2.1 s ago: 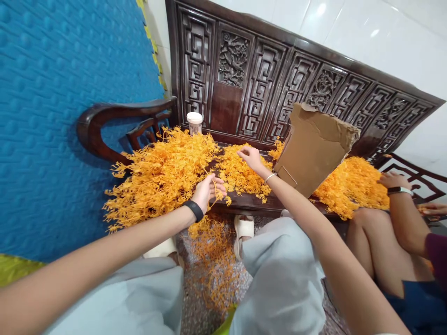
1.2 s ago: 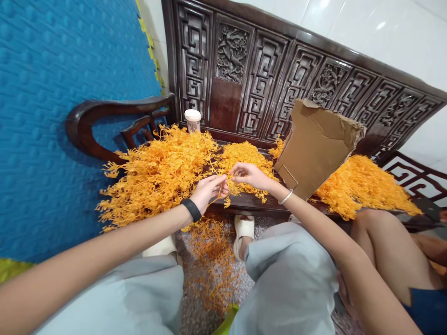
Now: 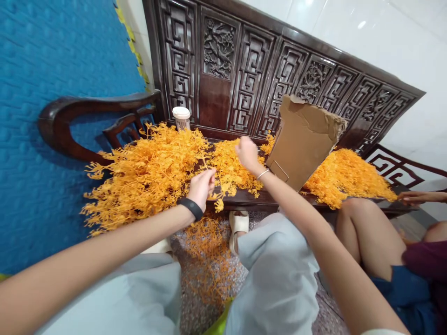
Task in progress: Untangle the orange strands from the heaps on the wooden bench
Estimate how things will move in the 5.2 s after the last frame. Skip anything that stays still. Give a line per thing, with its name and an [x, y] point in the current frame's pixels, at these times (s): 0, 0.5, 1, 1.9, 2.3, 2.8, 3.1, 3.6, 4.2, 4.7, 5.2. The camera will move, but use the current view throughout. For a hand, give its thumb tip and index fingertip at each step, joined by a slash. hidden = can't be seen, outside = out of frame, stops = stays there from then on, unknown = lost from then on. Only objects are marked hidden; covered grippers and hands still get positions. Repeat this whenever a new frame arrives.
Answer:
orange branching plastic strand: [217, 188] [215, 202] [211, 197] [206, 191] [203, 191] [209, 195] [217, 191] [218, 189] [213, 185] [212, 180] [234, 186]
left hand: [218, 169]/[213, 180] [217, 183]/[213, 193] [213, 177]/[210, 186] [208, 173]/[205, 181] [206, 171]/[203, 180] [211, 168]/[211, 177] [220, 164]/[219, 176] [217, 158]/[217, 171] [208, 145]/[208, 159] [203, 144]/[205, 157] [228, 167]/[226, 182]
right hand: [240, 149]/[238, 150] [256, 159]/[256, 159] [251, 152]/[250, 151] [233, 172]/[234, 175] [236, 174]/[235, 174] [241, 164]/[242, 167] [243, 158]/[243, 161] [236, 154]/[234, 155] [228, 141]/[226, 143] [226, 137]/[223, 140] [245, 141]/[244, 141]

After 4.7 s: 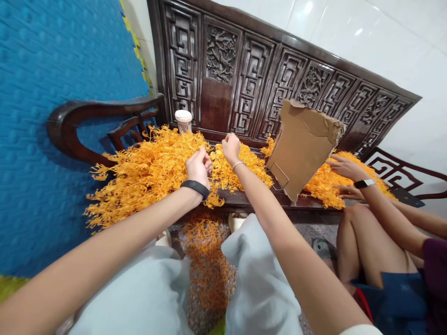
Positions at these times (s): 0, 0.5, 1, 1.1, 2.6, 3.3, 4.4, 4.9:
orange branching plastic strand: [213, 181] [234, 187] [223, 195] [216, 194] [196, 194] [219, 193] [233, 207] [214, 194]
left hand: [205, 146]/[207, 159] [229, 169]/[228, 183] [223, 174]/[221, 185] [218, 171]/[216, 181] [202, 167]/[198, 176] [226, 165]/[223, 177] [245, 179]/[237, 192] [216, 162]/[212, 176]
right hand: [227, 140]/[224, 143] [245, 144]/[244, 143] [246, 146]/[247, 143] [244, 149]/[245, 146] [233, 185]/[232, 184] [242, 158]/[241, 159] [256, 153]/[257, 150] [235, 153]/[232, 159]

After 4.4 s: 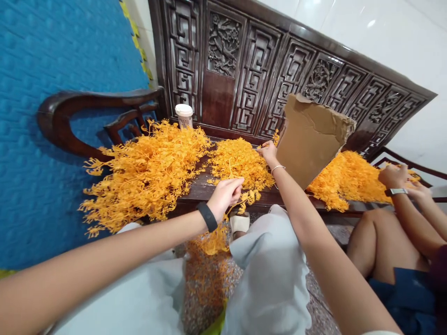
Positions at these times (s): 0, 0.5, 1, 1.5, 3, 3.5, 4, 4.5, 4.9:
orange branching plastic strand: [233, 207] [213, 193] [196, 188] [197, 187] [208, 198] [199, 193] stops
left hand: [246, 178]/[238, 192] [216, 159]/[211, 174] [189, 151]/[187, 166] [191, 152]/[189, 167] [212, 167]/[207, 183] [203, 159]/[199, 174] [199, 162]/[196, 175] [200, 160]/[198, 174] [200, 156]/[198, 171]
right hand: [259, 150]/[260, 148] [236, 149]/[233, 156] [228, 159]/[221, 169] [236, 161]/[237, 164] [260, 156]/[259, 153] [217, 166]/[216, 171] [209, 189]/[212, 186] [221, 170]/[224, 169] [232, 167]/[232, 168]

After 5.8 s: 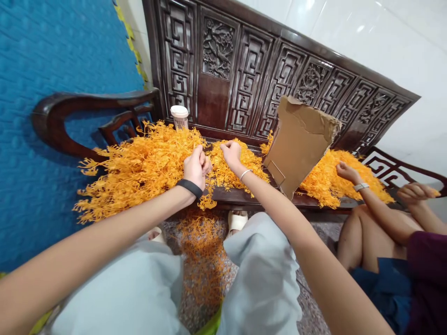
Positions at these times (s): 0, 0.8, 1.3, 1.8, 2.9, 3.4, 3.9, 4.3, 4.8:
orange branching plastic strand: [209, 181] [206, 201] [188, 185] [190, 182] [195, 192] [184, 191] [186, 192] [191, 190] [194, 192]
left hand: [202, 146]/[201, 163] [202, 151]/[192, 177] [179, 143]/[171, 164] [180, 144]/[173, 164] [196, 153]/[184, 174] [192, 158]/[180, 175] [198, 162]/[184, 178] [197, 165]/[185, 178] [199, 169]/[190, 180]
right hand: [222, 146]/[223, 151] [247, 153]/[248, 150] [221, 148]/[208, 167] [213, 157]/[215, 158] [258, 158]/[259, 155] [231, 146]/[231, 144] [210, 183]/[206, 177] [217, 184]/[219, 179] [231, 182]/[232, 182]

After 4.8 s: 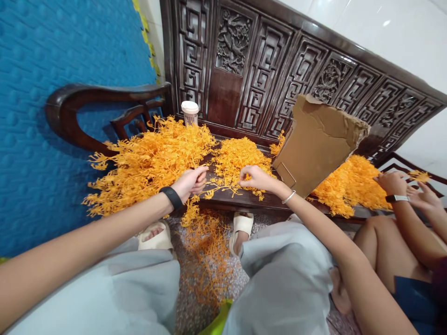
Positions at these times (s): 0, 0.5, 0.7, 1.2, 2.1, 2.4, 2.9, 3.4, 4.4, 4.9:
orange branching plastic strand: [203, 193] [217, 189] [217, 187] [220, 177] [246, 193] [231, 195] [219, 195] [198, 170] [193, 163] [205, 164]
left hand: [209, 168]/[199, 181] [220, 158]/[211, 175] [220, 151]/[214, 168] [221, 143]/[222, 161] [250, 172]/[246, 193] [235, 171]/[228, 190] [220, 164]/[214, 182] [218, 159]/[214, 167] [217, 172]/[211, 169] [225, 172]/[221, 187]
right hand: [241, 184]/[242, 184] [249, 163]/[252, 168] [247, 155]/[250, 159] [239, 141]/[237, 144] [258, 135]/[260, 133] [256, 149]/[256, 149] [257, 140]/[259, 141] [233, 155]/[237, 153] [231, 181]/[228, 180] [240, 174]/[234, 172]

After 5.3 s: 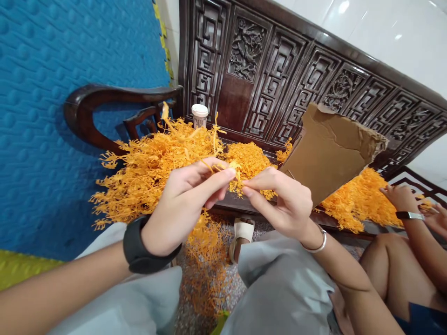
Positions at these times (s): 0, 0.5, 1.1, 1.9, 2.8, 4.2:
orange branching plastic strand: [217, 168] [217, 170] [224, 173] [227, 176] [233, 171] [201, 199]
left hand: [234, 174]/[228, 190] [238, 174]/[236, 177] [246, 180]/[243, 187] [245, 184]/[242, 186] [246, 182]/[232, 196] [231, 176]/[226, 186]
right hand: [249, 194]/[239, 195] [254, 188]/[243, 187] [255, 185]/[251, 187] [254, 185]/[252, 191] [242, 189]/[252, 201] [240, 181]/[236, 166]

